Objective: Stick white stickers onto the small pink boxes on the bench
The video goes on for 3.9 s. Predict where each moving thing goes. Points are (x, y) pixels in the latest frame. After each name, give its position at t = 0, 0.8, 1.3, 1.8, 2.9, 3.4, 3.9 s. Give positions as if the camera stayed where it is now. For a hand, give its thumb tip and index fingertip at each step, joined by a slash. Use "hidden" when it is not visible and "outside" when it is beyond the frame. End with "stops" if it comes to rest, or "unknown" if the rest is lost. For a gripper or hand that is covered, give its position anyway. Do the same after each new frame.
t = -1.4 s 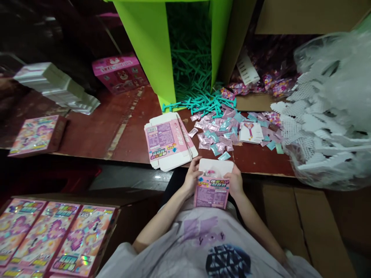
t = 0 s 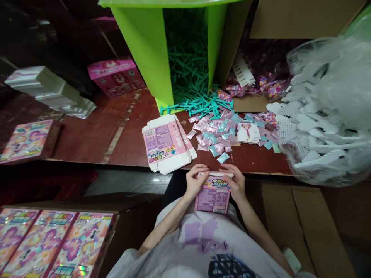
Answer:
small pink box: (213, 193) (204, 191) (119, 138) (116, 142) stops
bunch of colorful bead packets: (259, 85) (259, 85) (259, 85) (259, 85) (259, 85) (259, 85) (253, 80)
left hand: (208, 172)/(208, 170) (186, 202)/(185, 187) (118, 149)/(117, 146) (161, 137)/(161, 131) (172, 126)/(176, 119) unknown
right hand: (224, 175)/(224, 168) (244, 175)/(235, 167) unknown

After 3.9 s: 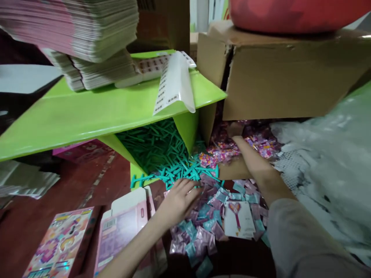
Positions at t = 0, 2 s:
bunch of colorful bead packets: (241, 144) (248, 162)
left hand: (197, 196)/(203, 191) outside

